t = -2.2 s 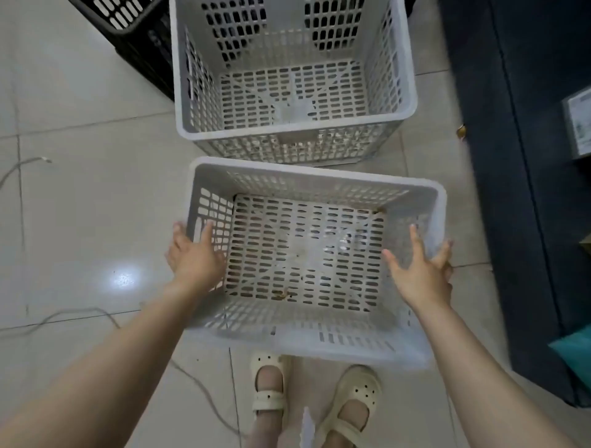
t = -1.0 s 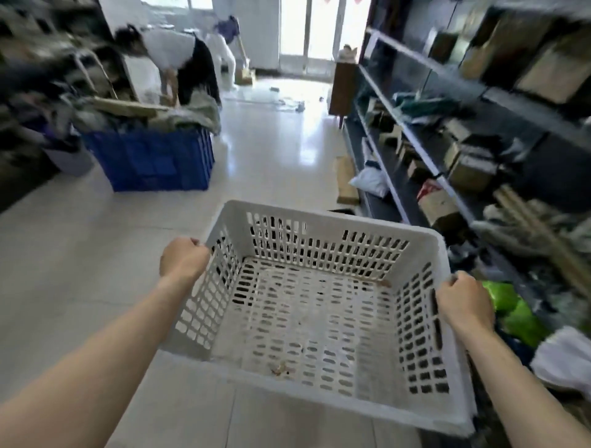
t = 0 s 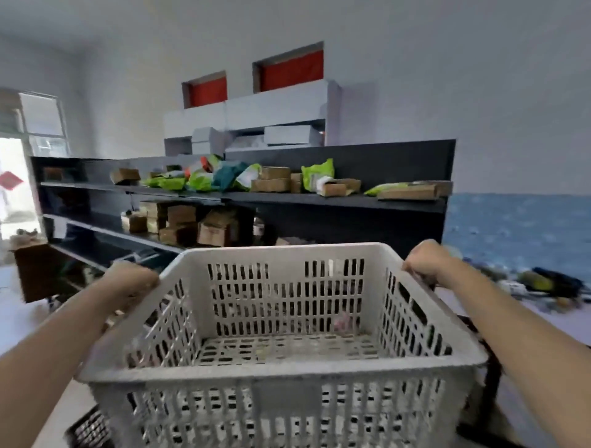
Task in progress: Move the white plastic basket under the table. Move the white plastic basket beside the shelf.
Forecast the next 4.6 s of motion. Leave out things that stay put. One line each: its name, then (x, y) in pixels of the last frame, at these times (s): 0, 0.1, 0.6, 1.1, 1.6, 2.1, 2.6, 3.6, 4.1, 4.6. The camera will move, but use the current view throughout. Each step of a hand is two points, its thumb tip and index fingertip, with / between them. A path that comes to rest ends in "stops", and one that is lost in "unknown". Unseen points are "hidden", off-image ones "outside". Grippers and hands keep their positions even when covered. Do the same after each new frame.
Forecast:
white plastic basket: (284, 346) (322, 352) outside outside outside outside (581, 431) (570, 447) (568, 401) (568, 401)
left hand: (157, 287)/(152, 293) (199, 285)/(192, 292) (419, 284)/(416, 283) (542, 314)/(536, 310) (523, 331)/(521, 336) (517, 364)/(519, 366) (501, 413)/(501, 420) (501, 432)/(498, 439) (538, 394)/(538, 400) (522, 278)/(524, 282)
right hand: (411, 272)/(414, 267) (459, 282)/(466, 274) outside outside outside outside outside outside (570, 411)/(564, 404) (532, 289)/(519, 283)

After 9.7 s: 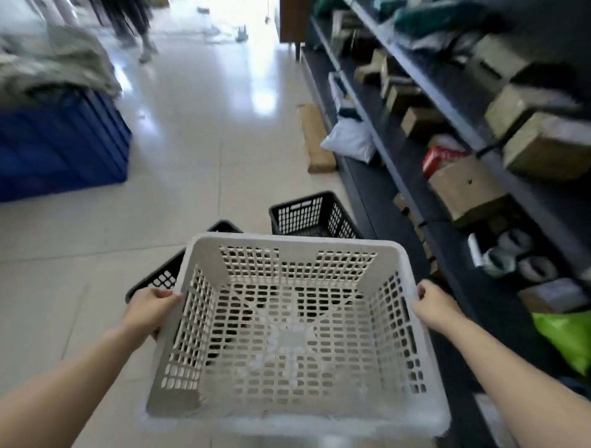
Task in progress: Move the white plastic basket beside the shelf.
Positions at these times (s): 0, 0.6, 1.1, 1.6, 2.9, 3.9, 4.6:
white plastic basket: (295, 334) outside hidden hidden hidden hidden hidden

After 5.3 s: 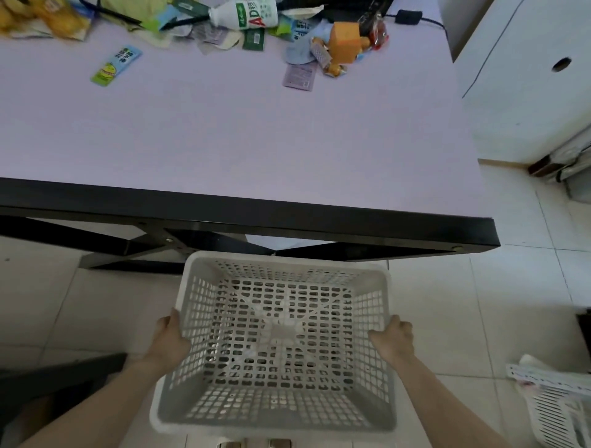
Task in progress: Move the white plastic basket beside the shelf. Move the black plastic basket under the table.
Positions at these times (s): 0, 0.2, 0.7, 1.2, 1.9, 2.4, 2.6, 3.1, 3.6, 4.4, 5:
white plastic basket: (282, 340) (281, 342) (218, 397) (218, 397) hidden hidden hidden hidden hidden hidden hidden
left hand: (182, 343)/(169, 314) (207, 329)/(198, 312) (180, 221)/(186, 205) unknown
right hand: (370, 333)/(391, 323) (370, 328)/(382, 309) (237, 266)/(231, 247) unknown

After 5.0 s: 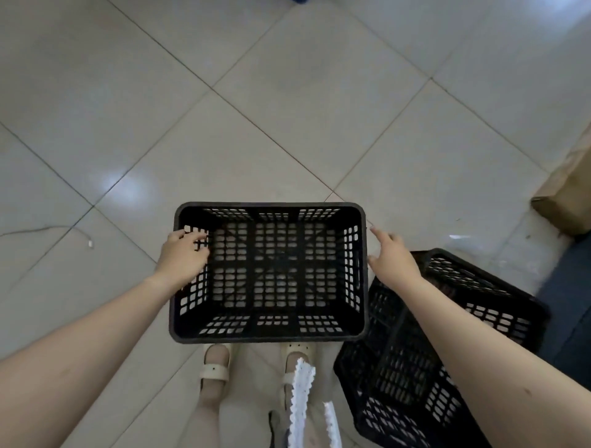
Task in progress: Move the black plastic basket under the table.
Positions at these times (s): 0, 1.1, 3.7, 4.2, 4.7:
left hand: (202, 249)/(204, 238) (185, 273)/(180, 264) unknown
right hand: (370, 254)/(373, 224) (356, 266)/(363, 252) unknown

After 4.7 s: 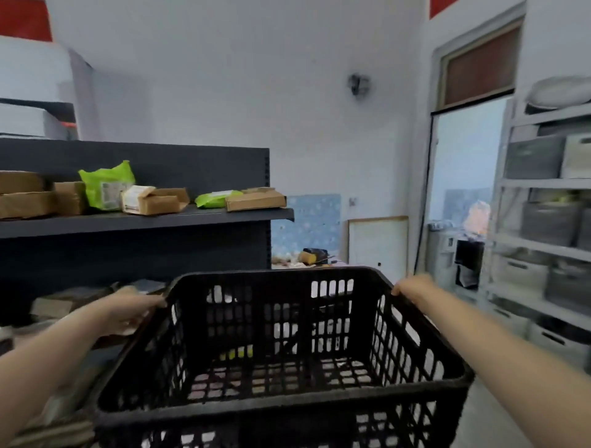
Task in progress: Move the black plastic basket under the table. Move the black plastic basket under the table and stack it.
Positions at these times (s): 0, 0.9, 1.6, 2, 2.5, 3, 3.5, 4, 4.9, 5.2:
black plastic basket: (282, 365) (454, 333) (401, 299) (380, 289) (360, 299) (362, 298) (365, 289) (372, 274) hidden hidden
left hand: (164, 306)/(147, 316) (365, 291)/(364, 296) (344, 298)/(343, 299) (334, 296)/(336, 297) (324, 315)/(326, 314) (323, 309)/(323, 308) (333, 296)/(333, 298) (328, 276)/(324, 276) (345, 344)/(329, 344) (283, 362)/(260, 363)
right hand: (395, 296)/(400, 292) (550, 307)/(558, 303) (452, 287)/(453, 283) (416, 277)/(416, 276) (386, 288)/(389, 288) (387, 287)/(388, 288) (375, 279)/(374, 279) (335, 270)/(329, 270) (321, 297)/(311, 294) (269, 327)/(253, 322)

